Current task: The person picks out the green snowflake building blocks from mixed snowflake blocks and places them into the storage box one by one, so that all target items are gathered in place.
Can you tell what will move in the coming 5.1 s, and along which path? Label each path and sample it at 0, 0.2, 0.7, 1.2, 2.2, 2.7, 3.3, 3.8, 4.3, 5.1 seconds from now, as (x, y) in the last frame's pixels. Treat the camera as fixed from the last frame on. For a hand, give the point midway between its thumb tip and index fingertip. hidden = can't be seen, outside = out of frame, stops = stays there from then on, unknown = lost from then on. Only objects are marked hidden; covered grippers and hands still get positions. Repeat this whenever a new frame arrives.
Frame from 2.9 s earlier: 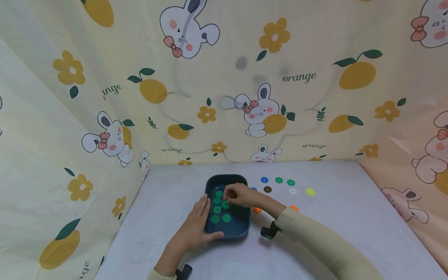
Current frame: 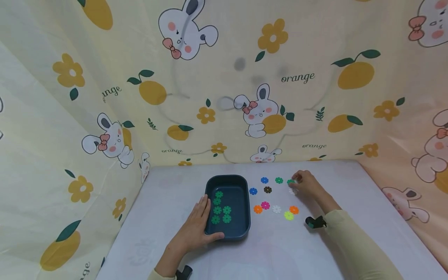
green snowflake block: (290, 182) (290, 182) (285, 182) (263, 180) (228, 195) (225, 199) stops
right hand: (295, 183) (295, 183) (290, 180) (269, 178) (233, 191) (229, 194) (230, 194) (241, 181) (267, 173) (283, 180)

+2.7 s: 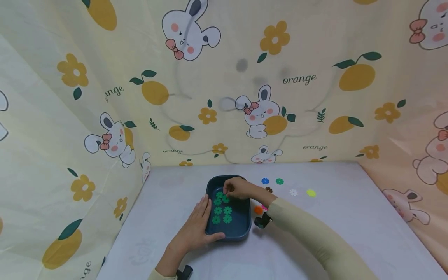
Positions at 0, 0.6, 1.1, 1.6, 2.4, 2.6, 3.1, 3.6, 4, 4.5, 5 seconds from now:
green snowflake block: (280, 181) (280, 181) (280, 181) (280, 181) (279, 181) (279, 181) (265, 179) (246, 179) (235, 184) (229, 189) (228, 192)
right hand: (230, 195) (230, 195) (242, 181) (268, 173) (284, 181) (284, 181) (272, 177) (253, 177) (242, 182) (235, 187) (233, 189)

